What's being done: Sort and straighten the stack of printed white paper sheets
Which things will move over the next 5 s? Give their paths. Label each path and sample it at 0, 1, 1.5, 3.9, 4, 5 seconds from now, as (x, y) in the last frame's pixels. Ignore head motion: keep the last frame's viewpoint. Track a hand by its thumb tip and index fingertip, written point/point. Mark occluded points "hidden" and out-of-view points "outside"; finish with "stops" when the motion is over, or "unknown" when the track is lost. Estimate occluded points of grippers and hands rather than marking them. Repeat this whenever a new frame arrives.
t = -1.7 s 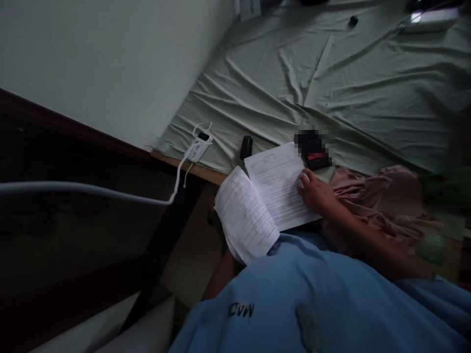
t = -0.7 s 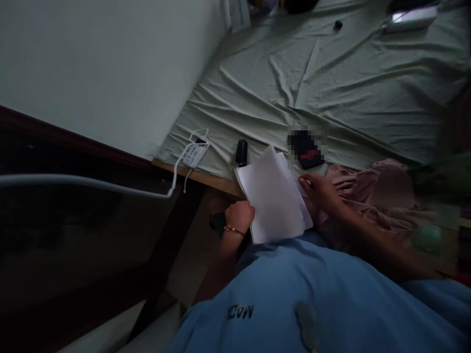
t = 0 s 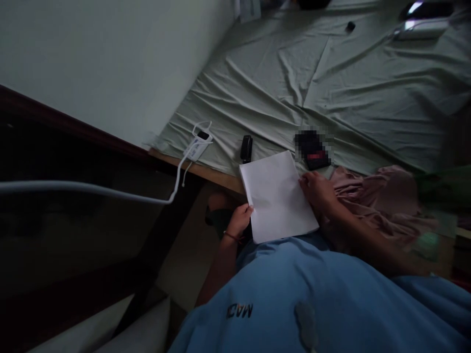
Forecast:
left hand: (254, 205)/(253, 213) (253, 202)/(257, 205) (257, 203)/(263, 202) unknown
right hand: (300, 180)/(301, 181) (289, 169)/(284, 156) (266, 157)/(265, 157) (290, 160)/(290, 164) (290, 160)/(289, 165) (291, 151)/(292, 157)

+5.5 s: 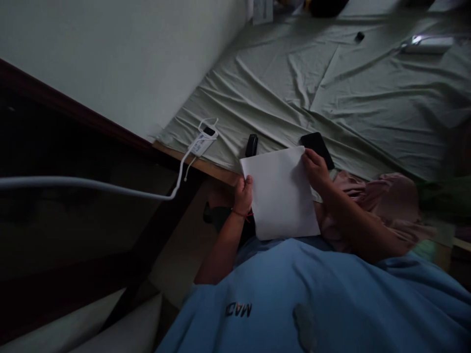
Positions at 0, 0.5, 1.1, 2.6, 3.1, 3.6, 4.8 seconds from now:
stack of printed white paper sheets: (282, 194) (284, 196) (282, 197) (272, 194) (272, 196) (273, 195) (281, 179)
right hand: (301, 155)/(299, 156) (304, 154)/(300, 140) (284, 157)/(272, 151) (258, 151)/(250, 146) (263, 156)/(246, 153) (259, 156)/(247, 152) (304, 161)/(301, 165)

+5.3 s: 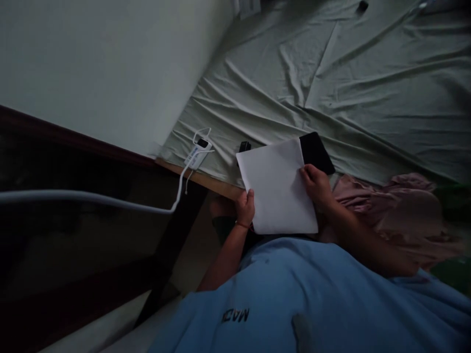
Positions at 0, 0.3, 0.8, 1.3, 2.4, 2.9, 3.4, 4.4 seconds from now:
stack of printed white paper sheets: (278, 188) (281, 189) (279, 198) (279, 198) (281, 204) (288, 199) (279, 198) (283, 200)
left hand: (252, 190)/(253, 198) (251, 191)/(249, 187) (250, 196)/(250, 196) (248, 196)/(248, 196) (294, 185)/(292, 187) (285, 217)/(287, 221) (254, 212)/(251, 214) (291, 206)/(287, 213)

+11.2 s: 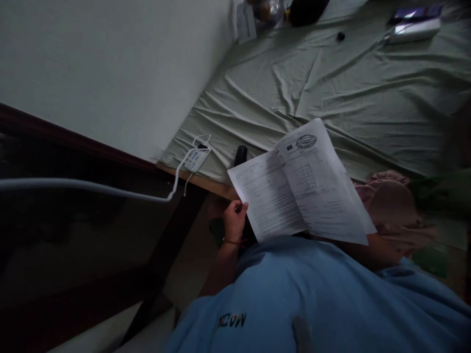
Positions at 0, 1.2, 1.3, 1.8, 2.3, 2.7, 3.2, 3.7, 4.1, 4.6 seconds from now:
stack of printed white paper sheets: (291, 190) (273, 191) (274, 190) (272, 190) (270, 194) (274, 195) (280, 203) (281, 205) (276, 203) (274, 202)
left hand: (247, 202)/(245, 205) (288, 208)/(282, 220) (290, 207)/(285, 218) (231, 201)/(235, 200) (250, 200)/(247, 194) (252, 194)/(251, 190) (259, 194)/(260, 188) (253, 190)/(259, 191) (252, 197)/(255, 191) (247, 194)/(253, 189)

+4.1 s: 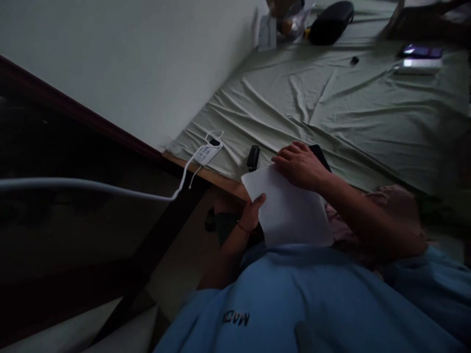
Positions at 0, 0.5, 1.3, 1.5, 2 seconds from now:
stack of printed white paper sheets: (288, 203) (286, 202) (286, 205) (284, 208) (278, 205)
left hand: (265, 195)/(266, 190) (260, 192)/(264, 188) (267, 216)/(272, 217) (262, 217)/(270, 218) (253, 208)/(261, 212)
right hand: (273, 168)/(272, 166) (285, 163)/(284, 168) (264, 162)/(266, 167) (260, 168)/(262, 170) (261, 167)/(262, 168)

